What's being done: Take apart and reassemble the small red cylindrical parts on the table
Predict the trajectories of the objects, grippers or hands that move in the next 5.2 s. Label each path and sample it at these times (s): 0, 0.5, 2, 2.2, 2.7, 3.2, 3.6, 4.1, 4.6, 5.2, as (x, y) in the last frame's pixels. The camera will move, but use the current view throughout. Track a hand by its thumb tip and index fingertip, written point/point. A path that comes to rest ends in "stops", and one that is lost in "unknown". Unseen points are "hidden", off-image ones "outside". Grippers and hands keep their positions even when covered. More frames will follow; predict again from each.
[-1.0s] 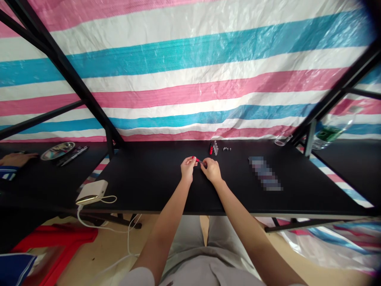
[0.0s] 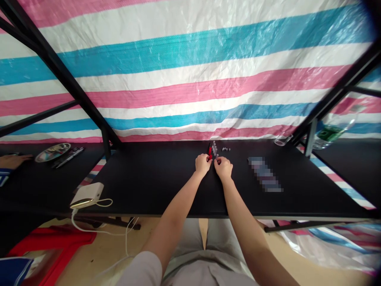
small red cylindrical part: (209, 158) (209, 156) (200, 157) (198, 157) (203, 160) (201, 157) (189, 154) (186, 153) stops
left hand: (212, 160)/(211, 160) (210, 161)/(212, 154) (198, 158)/(198, 156) (197, 158)/(197, 154) (202, 160)/(202, 158) (204, 161)/(203, 161) (194, 155)/(193, 155) (188, 156)/(186, 156) (188, 156)/(187, 156) (201, 154)/(203, 148)
right hand: (216, 160)/(216, 161) (216, 161)/(217, 160) (210, 162)/(209, 162) (209, 162)/(208, 163) (207, 162)/(206, 159) (204, 164)/(203, 157) (204, 164)/(204, 155) (206, 164)/(204, 158) (207, 164)/(204, 158) (213, 161)/(212, 159)

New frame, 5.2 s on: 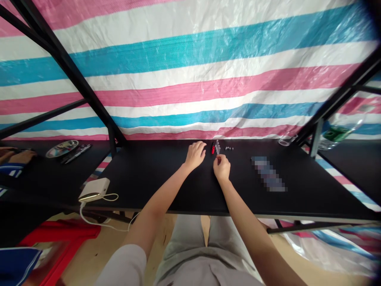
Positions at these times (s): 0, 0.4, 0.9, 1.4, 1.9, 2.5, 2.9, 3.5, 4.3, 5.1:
small red cylindrical part: (213, 151) (213, 150) (206, 155) (202, 155) (201, 154) (199, 155) (199, 154) (200, 154) (204, 155) (198, 150)
small silver-gray insert: hidden hidden hidden (215, 155) (207, 156) (207, 156) (206, 156) (207, 155) hidden hidden
left hand: (205, 152)/(207, 146) (212, 158)/(216, 149) (206, 156)/(206, 155) (201, 157)/(199, 157) (199, 157)/(197, 156) (197, 156)/(196, 155) (197, 156)/(195, 155) (197, 156)/(196, 156) (203, 158)/(202, 152) (189, 156)/(187, 152)
right hand: (217, 160)/(216, 157) (218, 161)/(218, 157) (212, 159)/(215, 154) (214, 158)/(213, 156) (211, 160)/(211, 153) (211, 160)/(210, 153) (211, 160)/(210, 153) (211, 159)/(210, 152) (208, 160)/(207, 156) (198, 155)/(199, 154)

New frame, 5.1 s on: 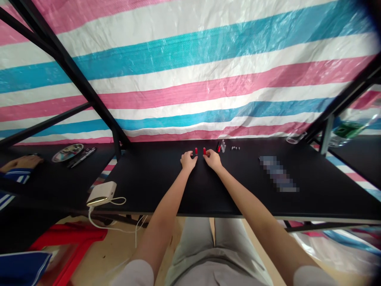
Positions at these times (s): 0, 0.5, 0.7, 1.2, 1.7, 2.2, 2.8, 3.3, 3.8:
left hand: (195, 157)/(193, 153) (197, 154)/(196, 155) (197, 154)/(196, 155) (198, 154)/(196, 153) (198, 159)/(198, 160) (218, 159)/(220, 147) (216, 151)/(218, 152) (212, 150)/(210, 151) (210, 150)/(209, 151)
right hand: (204, 156)/(205, 155) (201, 154)/(201, 153) (200, 154)/(201, 153) (200, 154)/(201, 153) (208, 156)/(208, 155) (224, 159)/(223, 155) (220, 157)/(221, 152) stops

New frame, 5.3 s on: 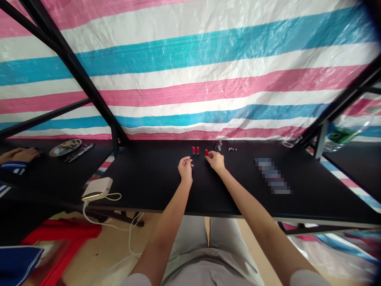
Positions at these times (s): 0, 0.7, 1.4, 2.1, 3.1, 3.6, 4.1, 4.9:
small black cylindrical part: (215, 147) (215, 147) (217, 147) hidden (201, 157) (202, 158) (202, 157) (211, 160)
small silver-gray insert: hidden hidden hidden hidden (215, 150) (210, 158) (208, 160) hidden
left hand: (190, 160)/(190, 158) (191, 161)/(191, 158) (219, 161)/(219, 147) (217, 150)/(219, 149) (200, 161)/(199, 159) (201, 161)/(199, 158) (201, 160)/(198, 155) (209, 166)/(210, 158)
right hand: (207, 156)/(207, 156) (202, 154)/(203, 154) (230, 155)/(231, 153) (228, 156)/(227, 154) (216, 159)/(214, 156) (214, 163)/(213, 156) (213, 163)/(211, 156) (214, 163)/(213, 159)

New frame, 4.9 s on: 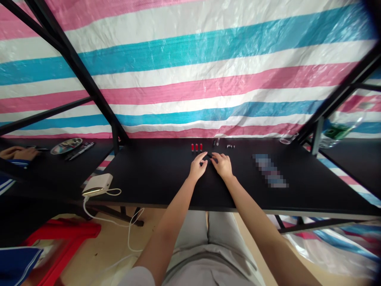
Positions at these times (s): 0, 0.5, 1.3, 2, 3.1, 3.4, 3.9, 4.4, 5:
small black cylindrical part: (209, 156) (212, 151) (205, 146) stops
small black cylindrical part: hidden hidden hidden (214, 142) (216, 150) (212, 156) (206, 160) (205, 155) (205, 156)
small silver-gray insert: (218, 142) (218, 142) (218, 142) (218, 139) hidden hidden hidden (209, 155) (210, 156)
left hand: (207, 161)/(208, 153) (201, 158)/(203, 156) (197, 156)/(198, 154) (196, 156)/(197, 154) (200, 158)/(202, 153) (209, 163)/(213, 155) (207, 161)/(208, 160) (205, 157)/(204, 154) (204, 158)/(204, 154)
right hand: (212, 159)/(211, 154) (214, 156)/(214, 155) (205, 151)/(205, 151) (216, 141)/(218, 134) (214, 152)/(214, 144) (211, 161)/(211, 150) (210, 161)/(207, 160) (214, 158)/(210, 155) (216, 157)/(211, 153)

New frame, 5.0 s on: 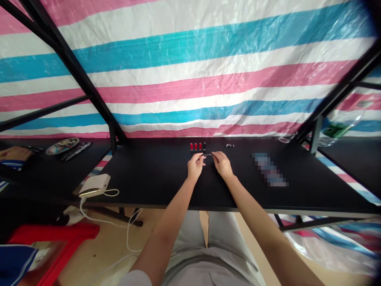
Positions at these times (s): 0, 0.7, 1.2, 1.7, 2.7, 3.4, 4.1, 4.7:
small black cylindrical part: (204, 155) (210, 153) (208, 146) (209, 146) (209, 146) (209, 146) (208, 147) (204, 156)
right hand: (215, 156)/(210, 152) (211, 156)/(210, 154) (207, 151)/(209, 151) (212, 159)/(213, 156) (213, 159)/(213, 156) (205, 158)/(205, 151) (208, 157)/(207, 153) (208, 157)/(207, 153)

